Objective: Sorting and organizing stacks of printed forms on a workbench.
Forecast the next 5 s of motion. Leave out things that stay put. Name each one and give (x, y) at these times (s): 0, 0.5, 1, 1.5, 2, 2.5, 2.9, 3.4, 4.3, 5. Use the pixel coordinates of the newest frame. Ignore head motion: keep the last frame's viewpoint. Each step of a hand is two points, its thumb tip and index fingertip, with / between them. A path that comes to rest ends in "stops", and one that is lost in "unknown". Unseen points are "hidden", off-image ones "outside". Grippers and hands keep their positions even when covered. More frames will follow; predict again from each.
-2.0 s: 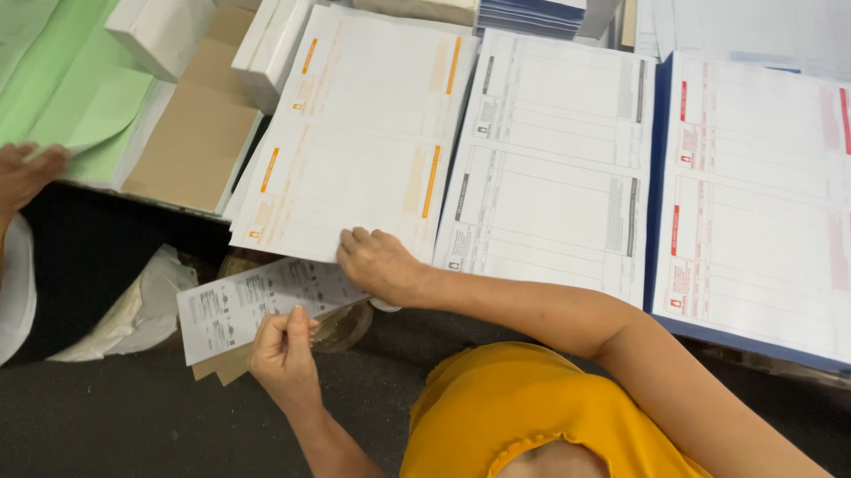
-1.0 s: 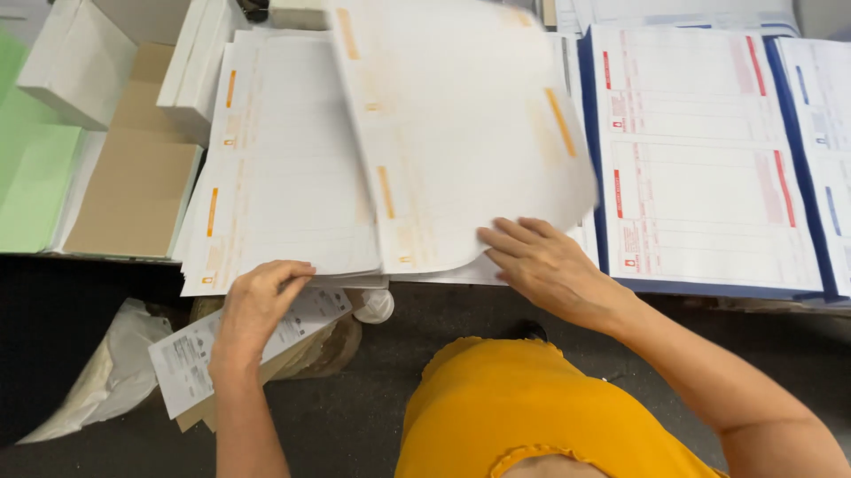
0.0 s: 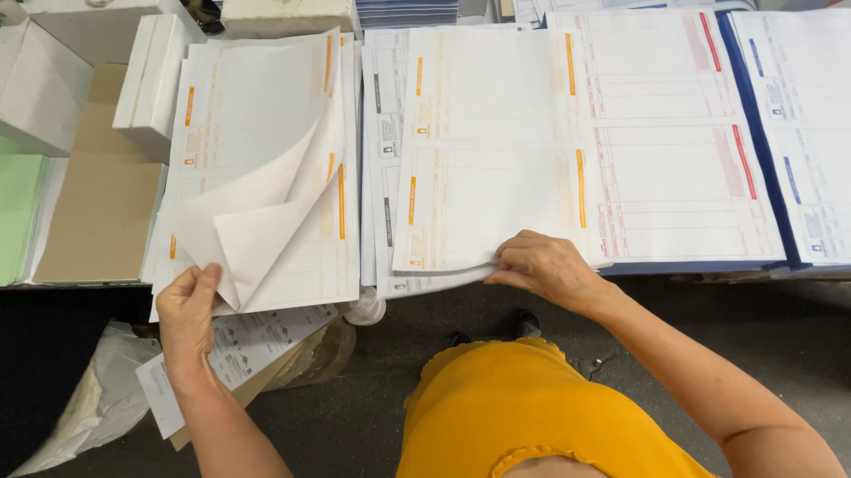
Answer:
set of printed forms with orange top sheet: (492, 149) (542, 75) (671, 108) (689, 154) (723, 167) (749, 141) outside outside (843, 159) (842, 156)
set of printed forms with orange top sheet: (259, 179) (217, 139) (442, 163) (461, 181) (477, 200) (501, 167) (602, 158) (652, 155) (599, 148) (615, 149)
left hand: (218, 268)/(222, 275) (164, 249)/(128, 220) (471, 287)/(475, 267) (466, 301)/(464, 295) (445, 301)/(436, 296) (490, 265)/(484, 242) (657, 290)/(667, 266) (668, 263)/(663, 256) (573, 232)/(569, 220) (587, 212)/(578, 201)
right hand: (494, 279)/(504, 269) (636, 120)/(626, 95) (686, 241)/(670, 228) (693, 286)/(687, 273) (726, 297)/(718, 286) (842, 164)/outside outside (850, 290)/(844, 277) (847, 241)/(848, 252) outside/(843, 215)

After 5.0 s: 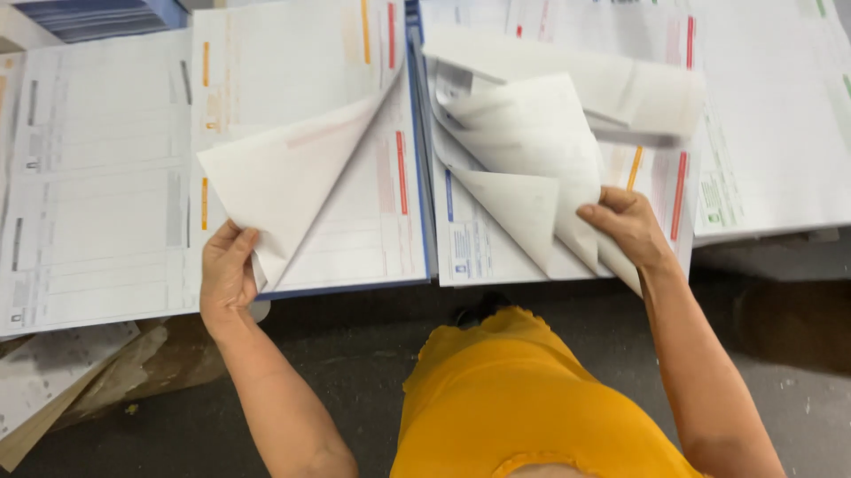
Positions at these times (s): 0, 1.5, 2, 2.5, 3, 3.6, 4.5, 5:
set of printed forms with orange top sheet: (565, 139) (561, 139) (626, 106) (841, 109) (727, 126) (741, 120) (772, 98) (781, 89)
set of printed forms with orange top sheet: (295, 153) (235, 119) (299, 132) (475, 160) (450, 161) (453, 110) (599, 195) (618, 159)
left hand: (256, 224)/(256, 212) (185, 195)/(147, 171) (329, 227)/(354, 207) (501, 297)/(503, 284) (443, 277)/(428, 276) (441, 225)/(447, 205) (665, 254)/(663, 250) (707, 196)/(705, 197)
right hand: (583, 205)/(577, 203) (564, 205)/(564, 190) (692, 113)/(710, 63) (769, 215)/(778, 228) (702, 262)/(693, 240) (749, 217)/(742, 204) (751, 225)/(725, 213) (761, 197)/(755, 147)

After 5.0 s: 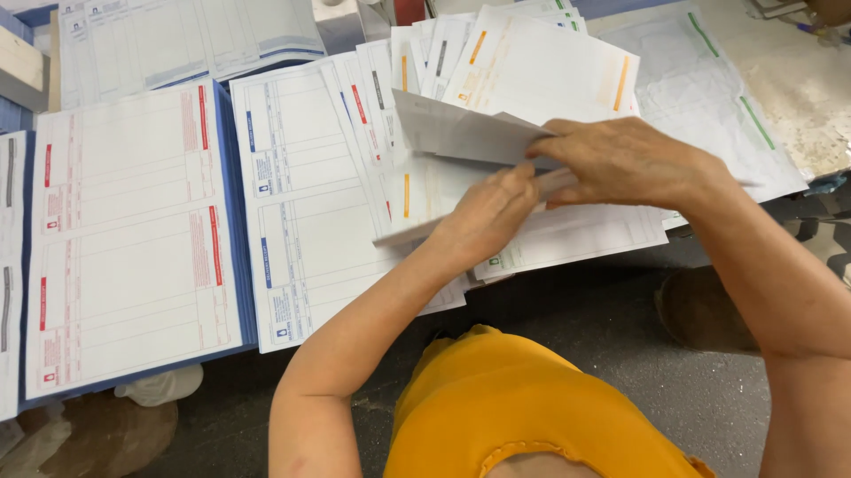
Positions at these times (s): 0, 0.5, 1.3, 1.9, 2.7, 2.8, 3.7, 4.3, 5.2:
set of printed forms with orange top sheet: (532, 106) (574, 26) (548, 103) (553, 71) (521, 118) (525, 98) (514, 117) (522, 98) (683, 142)
left hand: (521, 203)/(521, 204) (375, 82)/(231, 88) (374, 100)/(371, 74) (345, 99)/(340, 79) (334, 152)/(315, 113) (322, 143)/(302, 117) (315, 174)/(296, 134) (301, 151)/(288, 141) (334, 243)/(339, 228)
right hand: (549, 197)/(537, 155) (692, 2)/outside (741, 110)/(774, 66) (765, 87)/(789, 63) (709, 141)/(726, 125) (728, 130)/(744, 118) (700, 133)/(719, 114) (698, 143)/(722, 127) (725, 209)/(758, 196)

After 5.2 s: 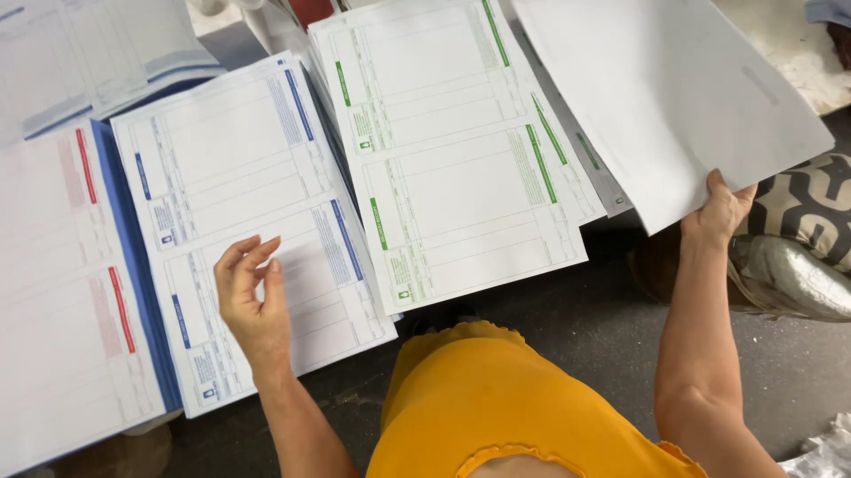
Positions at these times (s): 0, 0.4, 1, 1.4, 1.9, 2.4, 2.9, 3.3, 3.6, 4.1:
set of printed forms with orange top sheet: (665, 93) (613, 81) hidden hidden hidden hidden hidden hidden hidden hidden
left hand: (275, 262)/(277, 245) (280, 277)/(286, 258) (91, 438)/(93, 420) outside outside outside outside outside outside outside
right hand: (709, 167)/(747, 149) (686, 130)/(748, 109) (286, 234)/(277, 219) (73, 374)/(90, 366) outside outside outside outside outside outside

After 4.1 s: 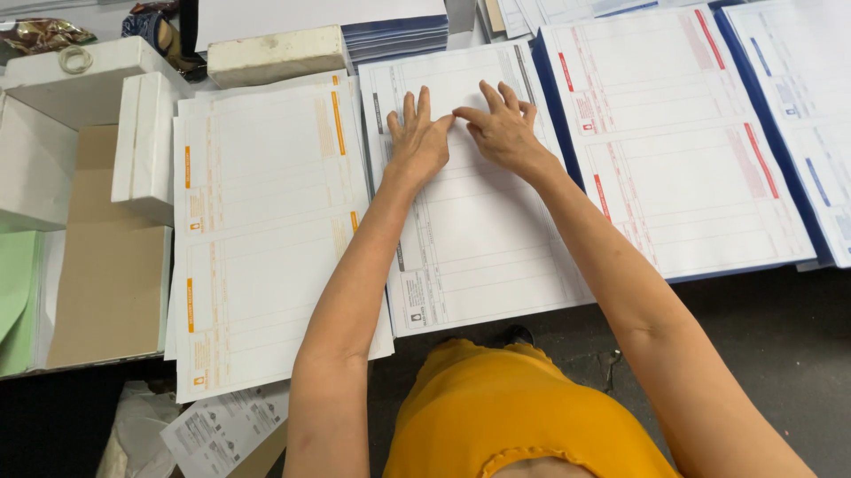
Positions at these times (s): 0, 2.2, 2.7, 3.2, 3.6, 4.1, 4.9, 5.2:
set of printed forms with orange top sheet: (273, 232) (273, 232) (307, 230) (314, 221) (303, 264) (359, 256) (479, 221) (500, 221)
set of printed forms with orange top sheet: hidden hidden hidden hidden hidden (251, 330) (206, 319) (250, 313)
left hand: (432, 142)/(455, 120) (353, 392)/(317, 311) (325, 381)/(327, 361) (329, 359)/(318, 357) (326, 405)/(300, 371) (255, 425)/(245, 428) (145, 430)/(122, 409) (241, 421)/(216, 394)
right hand: (472, 126)/(456, 115) outside/(490, 28) (727, 23)/(727, 52) (356, 354)/(350, 332) (331, 328)/(340, 323) (450, 386)/(410, 382) (528, 380)/(532, 369) (550, 352)/(572, 344)

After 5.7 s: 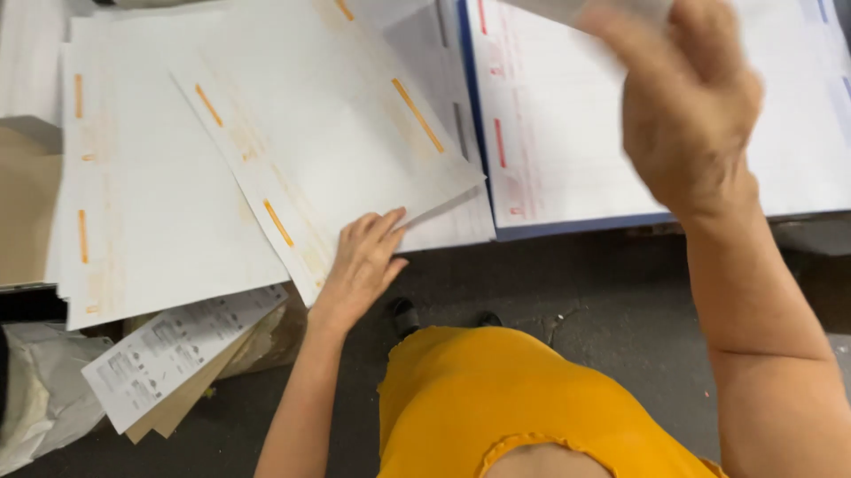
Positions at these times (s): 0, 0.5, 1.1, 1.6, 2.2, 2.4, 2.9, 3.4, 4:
set of printed forms with orange top sheet: (585, 11) (576, 93) (596, 77) (617, 65) outside outside (773, 40) (816, 63) (841, 59)
set of printed forms with orange top sheet: (326, 133) (369, 119) (363, 105) (401, 72) (603, 73) (598, 65) (528, 39) (613, 2) outside
left hand: (397, 256)/(399, 227) (390, 226)/(394, 210) (353, 207)/(342, 216) (353, 165)/(337, 120) (632, 192)/(644, 180) (626, 196)/(626, 185) (519, 165)/(513, 159) (588, 114)/(583, 88) (761, 95)/(787, 43)
right hand: (626, 55)/(584, 38) (598, 225)/(608, 205) (614, 222)/(618, 208) (651, 195)/(666, 190) outside outside (762, 160)/(761, 152) (830, 138)/(838, 142) outside

